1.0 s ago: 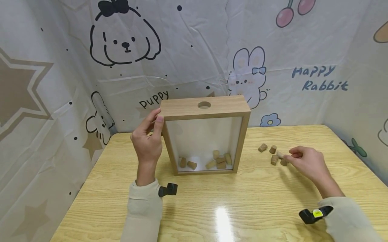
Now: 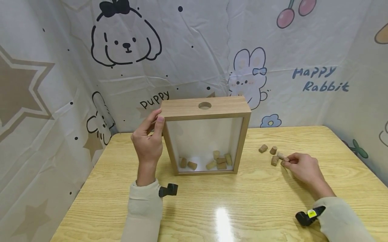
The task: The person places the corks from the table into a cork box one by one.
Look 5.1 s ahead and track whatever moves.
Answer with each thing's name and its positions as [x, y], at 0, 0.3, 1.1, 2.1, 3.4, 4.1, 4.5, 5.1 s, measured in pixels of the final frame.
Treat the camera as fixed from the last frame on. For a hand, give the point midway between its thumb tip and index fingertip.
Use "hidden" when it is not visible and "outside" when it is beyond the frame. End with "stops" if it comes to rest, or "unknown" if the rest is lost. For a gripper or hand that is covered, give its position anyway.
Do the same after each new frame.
short brown cork: [284, 163] [284, 163] [279, 146] [275, 118] [236, 94] [210, 97] [205, 100] [219, 154]
right hand: [282, 161] [280, 159] [276, 146] [271, 119] [234, 96] [209, 100] [205, 103] [211, 99]

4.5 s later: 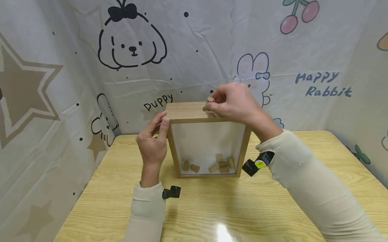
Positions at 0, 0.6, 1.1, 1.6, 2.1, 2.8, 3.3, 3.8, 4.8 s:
short brown cork: [210, 103] [224, 156] stops
short brown cork: [277, 164] [277, 164] [277, 164] [277, 164] [277, 164] [277, 164] [277, 164] [276, 163] [275, 155]
right hand: [209, 105] [216, 102] [250, 103] [269, 114] [277, 129] [277, 153] [277, 161] [277, 162] [271, 154]

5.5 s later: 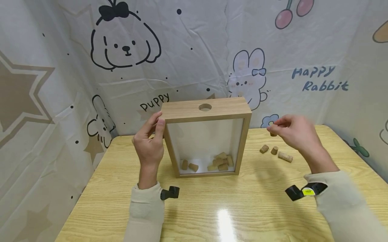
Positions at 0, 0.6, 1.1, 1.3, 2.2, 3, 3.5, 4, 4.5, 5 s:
short brown cork: [272, 130] [271, 107] [254, 99] [245, 97] [212, 99] [196, 162] stops
right hand: [267, 127] [265, 104] [249, 95] [240, 95] [209, 98] [202, 100] [230, 100] [260, 109] [273, 123] [277, 136]

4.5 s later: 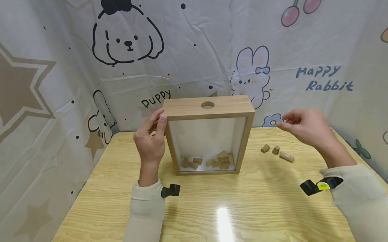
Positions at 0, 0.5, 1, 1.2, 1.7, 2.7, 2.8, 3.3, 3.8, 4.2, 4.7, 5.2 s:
long pale wine cork: [287, 157] [287, 157] [287, 157] [287, 157] [288, 158] [286, 158] [286, 158] [283, 150] [280, 136] [281, 121] [275, 107] [259, 93]
right hand: [276, 122] [280, 136] [280, 145] [281, 148] [281, 156] [283, 157] [283, 156] [277, 146] [275, 135] [275, 122] [270, 107] [253, 95]

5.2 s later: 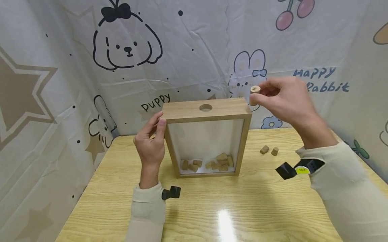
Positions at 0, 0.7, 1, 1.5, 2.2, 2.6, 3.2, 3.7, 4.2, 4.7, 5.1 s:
long pale wine cork: [255, 95] [222, 96] [211, 98] [210, 123] [210, 157] stops
right hand: [250, 97] [221, 97] [210, 98] [201, 100] [231, 95] [253, 97] [265, 110] [272, 124] [275, 136] [273, 147] [271, 149]

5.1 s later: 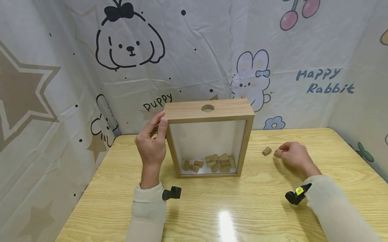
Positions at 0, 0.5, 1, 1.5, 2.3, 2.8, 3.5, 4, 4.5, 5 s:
short tapered cork: [277, 153] [277, 153] [279, 147] [274, 130] [272, 103] [250, 94] [215, 99] [196, 158] stops
right hand: [274, 151] [274, 152] [274, 146] [270, 130] [267, 106] [247, 97] [216, 101] [208, 101] [238, 92] [263, 105]

